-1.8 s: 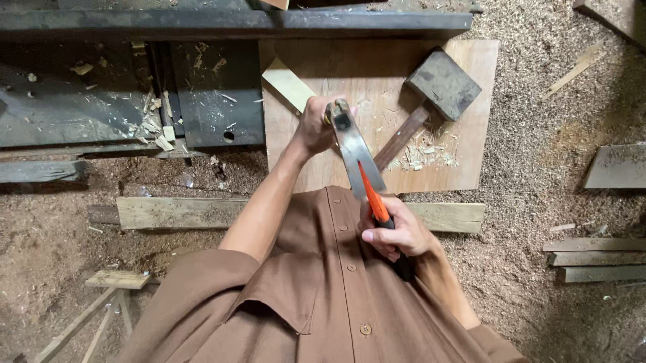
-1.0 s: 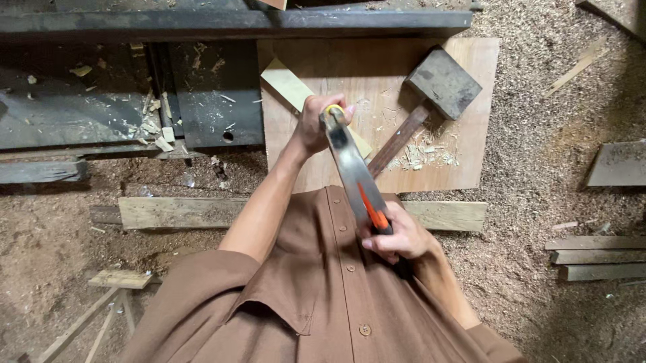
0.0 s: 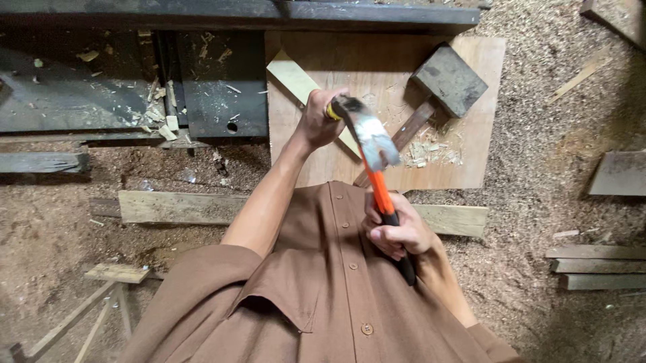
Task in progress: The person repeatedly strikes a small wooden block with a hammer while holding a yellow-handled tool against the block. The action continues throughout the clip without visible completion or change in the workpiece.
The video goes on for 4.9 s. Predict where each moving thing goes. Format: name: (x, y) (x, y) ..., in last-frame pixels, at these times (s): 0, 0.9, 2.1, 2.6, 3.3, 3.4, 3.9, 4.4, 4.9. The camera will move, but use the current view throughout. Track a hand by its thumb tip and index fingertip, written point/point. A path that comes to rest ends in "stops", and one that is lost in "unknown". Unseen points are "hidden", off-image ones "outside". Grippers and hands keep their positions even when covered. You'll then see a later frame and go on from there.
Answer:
claw hammer with orange and black handle: (378, 187) (350, 183) (399, 184) (395, 187) (395, 194) (398, 186) stops
yellow-handled chisel: (332, 111) (320, 103) (347, 96) (356, 105) (358, 100) (364, 101) (361, 106) stops
left hand: (352, 105)/(346, 112) (342, 98)/(326, 114) (354, 103)/(359, 99) (370, 112)/(367, 104) (374, 109)/(373, 104) (378, 107)/(375, 104) (377, 113)/(371, 108) (375, 105)/(368, 105) (374, 110)/(371, 104)
right hand: (376, 233)/(383, 221) (367, 232)/(365, 219) (391, 230)/(394, 218) (379, 241)/(385, 227) (376, 247)/(386, 238) (377, 243)/(386, 232) stops

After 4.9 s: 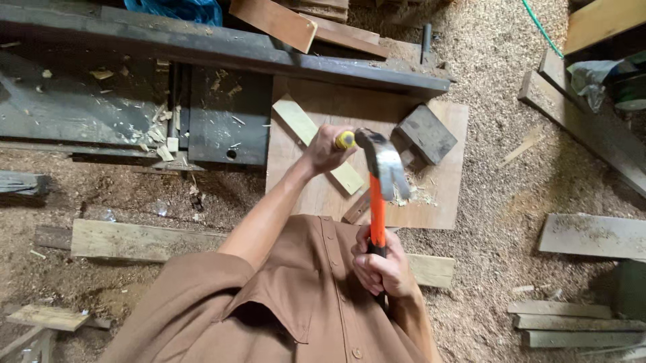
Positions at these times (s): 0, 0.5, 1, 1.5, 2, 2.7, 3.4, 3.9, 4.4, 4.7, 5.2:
claw hammer with orange and black handle: (378, 207) (379, 203) (377, 205) (378, 214) (398, 211) (394, 204) (378, 201) (375, 203) (395, 212) (369, 213) (382, 204)
right hand: (358, 257)/(366, 249) (361, 254)/(364, 246) (363, 254)/(371, 246) (366, 260)/(366, 250) (372, 261)/(377, 252) (379, 254)/(388, 250) (364, 255)/(370, 246) (364, 252)/(373, 245) (369, 263)/(381, 259) (362, 257)/(365, 249) (366, 259)/(374, 253)

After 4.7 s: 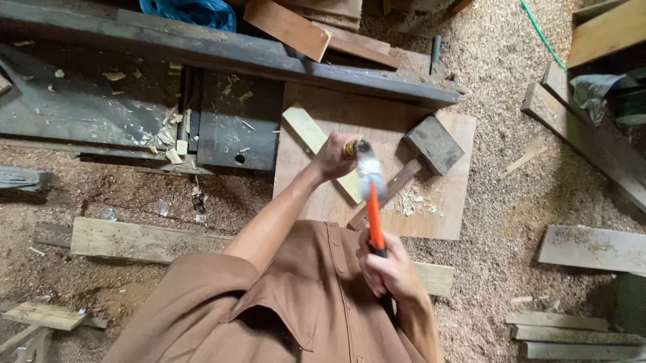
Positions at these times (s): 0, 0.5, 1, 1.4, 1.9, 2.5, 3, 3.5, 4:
claw hammer with orange and black handle: (374, 217) (389, 208) (404, 215) (396, 212) (400, 213) (384, 209) (385, 217) (397, 216) (379, 209)
right hand: (366, 260)/(369, 252) (372, 262)/(379, 256) (380, 267)/(386, 262) (375, 267)/(382, 260) (374, 264)/(379, 257) (370, 263)/(376, 254) (369, 268)/(379, 261) (370, 266)/(383, 263) (362, 261)/(372, 254)

